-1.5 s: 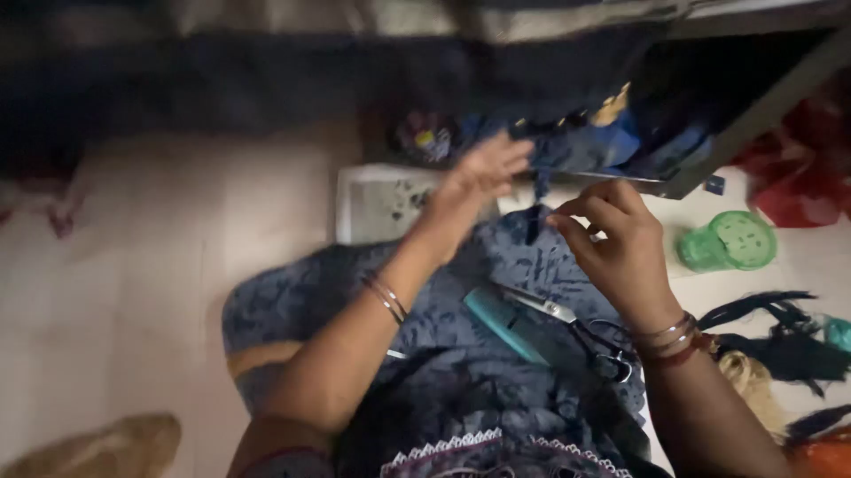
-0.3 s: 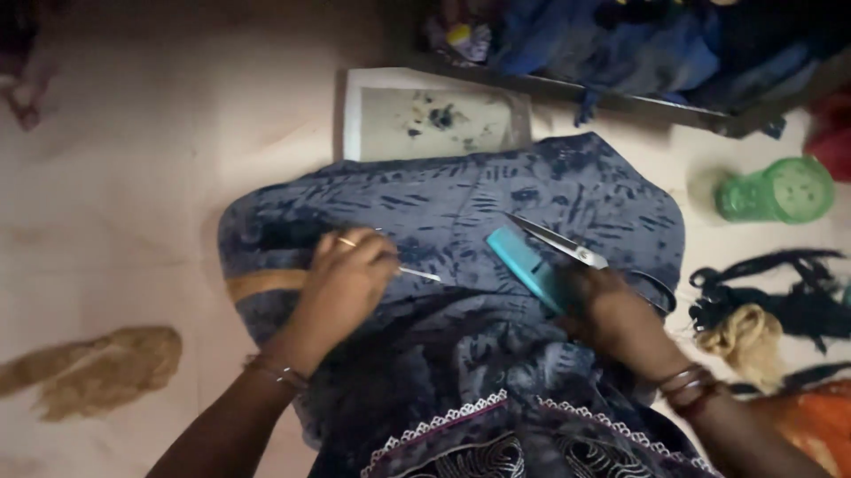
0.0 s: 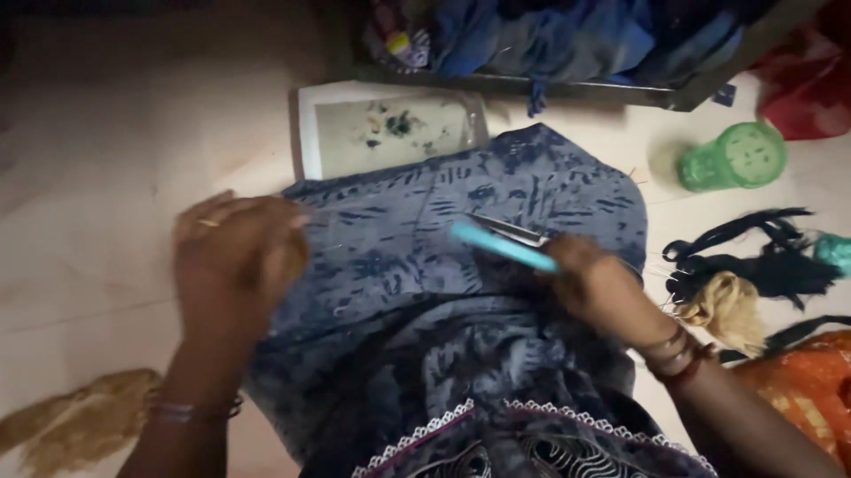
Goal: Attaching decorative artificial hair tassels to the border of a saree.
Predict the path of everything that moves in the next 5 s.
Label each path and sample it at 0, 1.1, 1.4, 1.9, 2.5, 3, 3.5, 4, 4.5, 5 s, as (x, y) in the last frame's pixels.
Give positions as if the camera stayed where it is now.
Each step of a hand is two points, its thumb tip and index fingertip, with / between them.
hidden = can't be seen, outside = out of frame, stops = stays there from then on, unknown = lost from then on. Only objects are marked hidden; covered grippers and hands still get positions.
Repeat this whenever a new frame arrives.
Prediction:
teal plastic comb: (519, 251) (637, 225) (645, 181) (620, 122) (506, 220) (488, 216) (553, 133) (597, 133) (519, 303) (519, 303)
golden hair bundle with needle: hidden hidden (587, 180) (491, 195) (478, 186) (466, 183) (466, 197) (454, 205) (537, 205) (715, 157)
left hand: (295, 224)/(305, 219) (640, 212)/(657, 193) (481, 185)/(483, 190) (397, 208)/(401, 212) (413, 227)/(417, 232) (411, 229)/(414, 235) (406, 237)/(409, 241) (368, 227)/(375, 227) (499, 204)/(496, 186) (457, 163)/(457, 156)
right hand: (557, 280)/(542, 250) (644, 259)/(617, 246) (645, 210)/(638, 206) (619, 162)/(624, 155) (530, 224)/(516, 209) (510, 215)/(503, 212) (570, 174)/(575, 164) (616, 175)/(622, 164) (519, 215)/(509, 195) outside

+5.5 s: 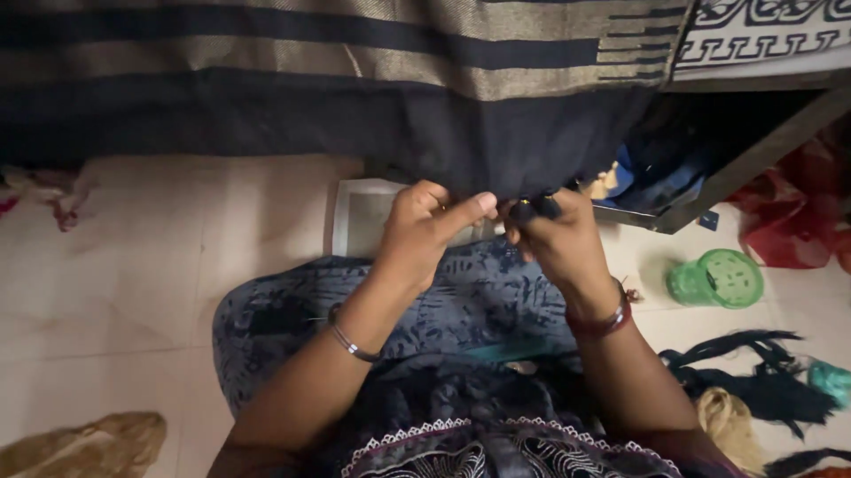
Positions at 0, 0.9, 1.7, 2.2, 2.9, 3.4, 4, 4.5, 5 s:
golden hair bundle with needle: hidden hidden (478, 216) (483, 203) (485, 178) (529, 116) (532, 268) (479, 192) hidden
navy saree with gold stripes: (366, 80) (367, 75) (356, 74) (343, 83) (336, 83) (338, 79) (340, 66) (359, 60) (373, 63)
left hand: (485, 200)/(481, 209) (493, 194)/(502, 225) (490, 171)/(502, 192) (481, 176)/(490, 200) (477, 167)/(488, 192) (468, 161)/(486, 185) (489, 187)/(495, 178) (482, 183)/(493, 195) (487, 169)/(485, 186)
right hand: (518, 214)/(507, 214) (494, 211)/(501, 207) (509, 173)/(522, 173) (541, 138)/(549, 138) (553, 94)/(574, 92) unknown

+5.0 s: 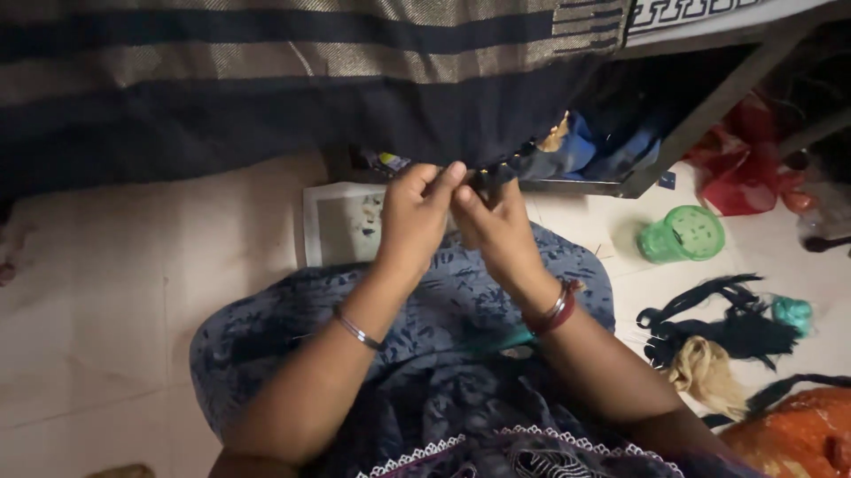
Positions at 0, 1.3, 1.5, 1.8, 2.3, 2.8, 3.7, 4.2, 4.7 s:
golden hair bundle with needle: hidden (488, 237) (471, 219) (477, 206) (470, 203) (462, 199) (455, 198) (445, 224) (450, 229)
navy saree with gold stripes: (332, 80) (289, 74) (292, 75) (298, 71) (305, 90) (325, 81) (310, 104) (309, 96) (304, 98)
thin gold tying thread: hidden hidden hidden outside (391, 104) (468, 207) (457, 207) (475, 236) (466, 212)
left hand: (462, 173)/(462, 191) (479, 188)/(487, 194) (483, 183)/(487, 195) (485, 184)/(487, 193) (492, 192)/(484, 213) (450, 171)/(458, 176) (450, 170)/(453, 187) (452, 172)/(454, 192) (469, 201)/(471, 209)
right hand: (467, 186)/(469, 186) (505, 208)/(500, 216) (561, 108)/(556, 119) outside outside (531, 216)/(523, 220) (509, 269)/(490, 213) (547, 277)/(529, 226) (508, 213)/(501, 194)

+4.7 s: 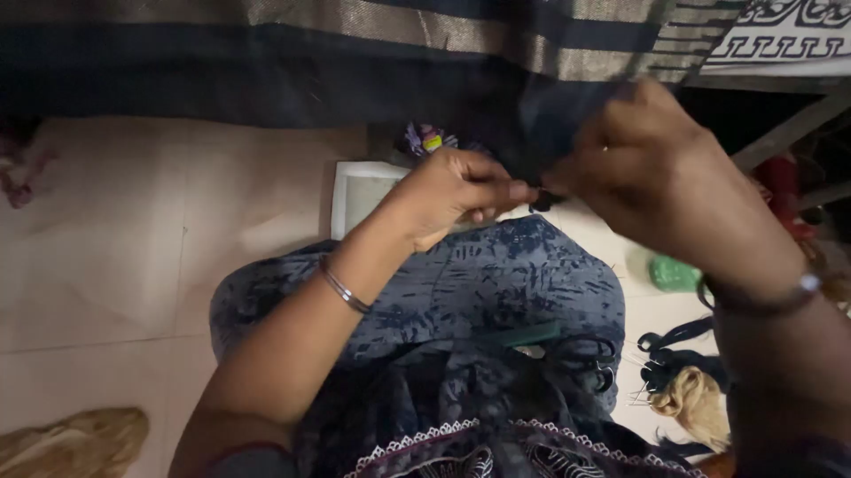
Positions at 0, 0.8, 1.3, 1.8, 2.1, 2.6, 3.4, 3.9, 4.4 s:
golden hair bundle with needle: (495, 212) (496, 213) (497, 213) (500, 182) (494, 202) (496, 197) (480, 205) (495, 186) (509, 195)
navy saree with gold stripes: (372, 56) (388, 43) (402, 61) (416, 46) (406, 52) (403, 55) (395, 50) (393, 45) (403, 45)
thin gold tying thread: (540, 190) (511, 149) (522, 168) (520, 163) (518, 159) hidden hidden hidden (526, 162)
left hand: (520, 187)/(519, 196) (499, 163)/(500, 157) (500, 174)/(504, 171) (498, 171)/(503, 164) (497, 173)/(498, 166) (496, 175)/(493, 167) (500, 181)/(499, 173) (487, 172)/(491, 166) (506, 190)/(495, 183)
right hand: (564, 203)/(561, 182) (514, 134)/(515, 125) (539, 177)/(536, 166) (509, 154)/(506, 134) (518, 164)/(518, 144) (534, 182)/(514, 167) (531, 176)/(511, 155) (505, 152)/(510, 138) (525, 170)/(518, 171)

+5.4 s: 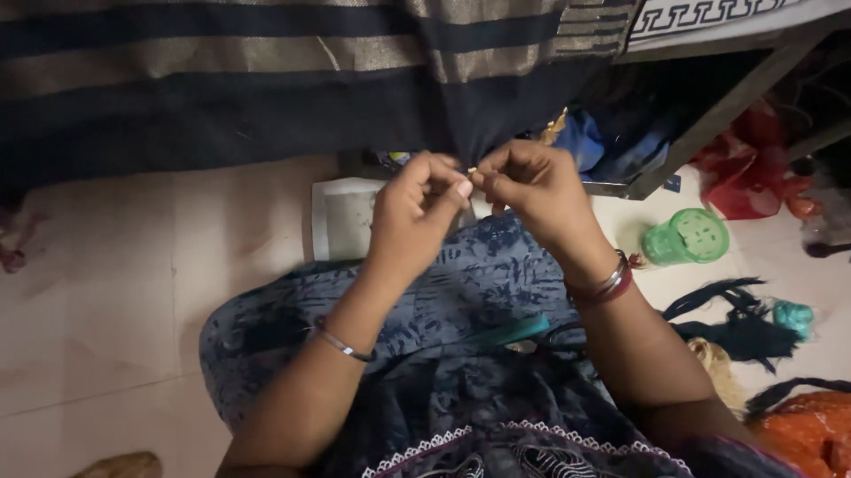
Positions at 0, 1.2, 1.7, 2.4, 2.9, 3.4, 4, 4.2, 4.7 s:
golden hair bundle with needle: (471, 202) (459, 208) (457, 227) (483, 218) (461, 226) (464, 214) (465, 203) (464, 203) (454, 223)
navy saree with gold stripes: (332, 77) (329, 76) (327, 86) (333, 85) (332, 83) (311, 52) (311, 71) (318, 66) (325, 63)
thin gold tying thread: (472, 171) hidden (462, 187) (468, 186) stops
left hand: (468, 187)/(461, 183) (450, 196)/(445, 190) (464, 206)/(461, 205) (466, 195)/(479, 177) (454, 197)/(457, 192) (456, 186)/(450, 186) (463, 188)/(458, 188) (474, 192)/(469, 183) (446, 196)/(450, 190)
right hand: (483, 178)/(481, 178) (464, 196)/(455, 175) (480, 193)/(482, 183) (484, 205)/(488, 201) (498, 200)/(484, 188) (510, 196)/(489, 183) (498, 192)/(486, 180) (500, 190)/(487, 180) (466, 197)/(456, 176)

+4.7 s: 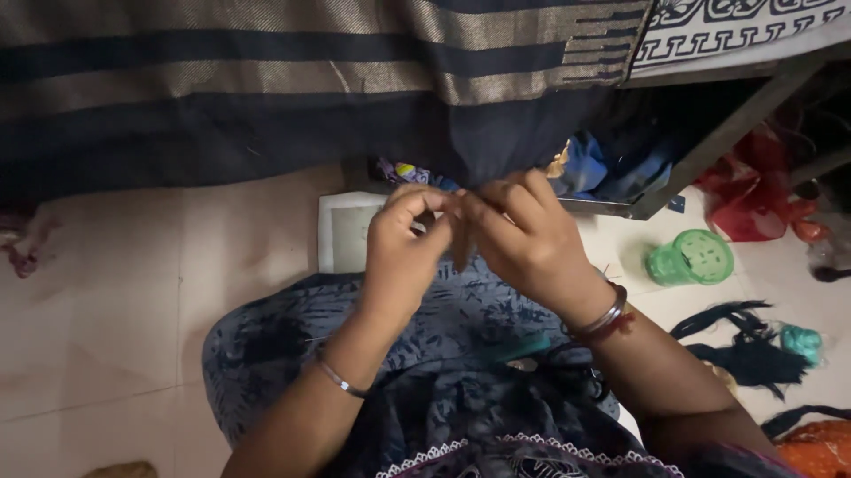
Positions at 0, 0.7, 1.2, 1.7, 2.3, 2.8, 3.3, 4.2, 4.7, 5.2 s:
black-handled scissors: (541, 365) (541, 365) (541, 365) (541, 365) (541, 365) (535, 366) (603, 397) (566, 292) (595, 267) (629, 235)
golden hair bundle with needle: (461, 242) (467, 251) (472, 248) (471, 247) (468, 249) (448, 206) (461, 187) (452, 208) (443, 210) (460, 200)
navy saree with gold stripes: (339, 86) (341, 105) (350, 104) (349, 103) (338, 109) (339, 88) (322, 91) (319, 95) (327, 93) (332, 100)
thin gold tying thread: (478, 202) (483, 210) (486, 210) (485, 211) (476, 215) (457, 183) (464, 171) (458, 189) (460, 170) (466, 170)
left hand: (454, 215)/(458, 209) (482, 221)/(477, 216) (487, 228)/(482, 222) (486, 225)/(480, 221) (451, 207)/(447, 209) (449, 210)/(445, 210) (455, 180)/(449, 183) (436, 207)/(433, 208) (440, 167)/(429, 146) (467, 179)/(467, 186)
right hand: (474, 216)/(465, 196) (520, 212)/(523, 202) (495, 228)/(504, 214) (516, 229)/(518, 212) (505, 209)/(515, 208) (537, 363)/(527, 342) (625, 434)/(613, 406) (619, 351)/(604, 344) (617, 324)/(619, 307) (649, 305)/(671, 269)

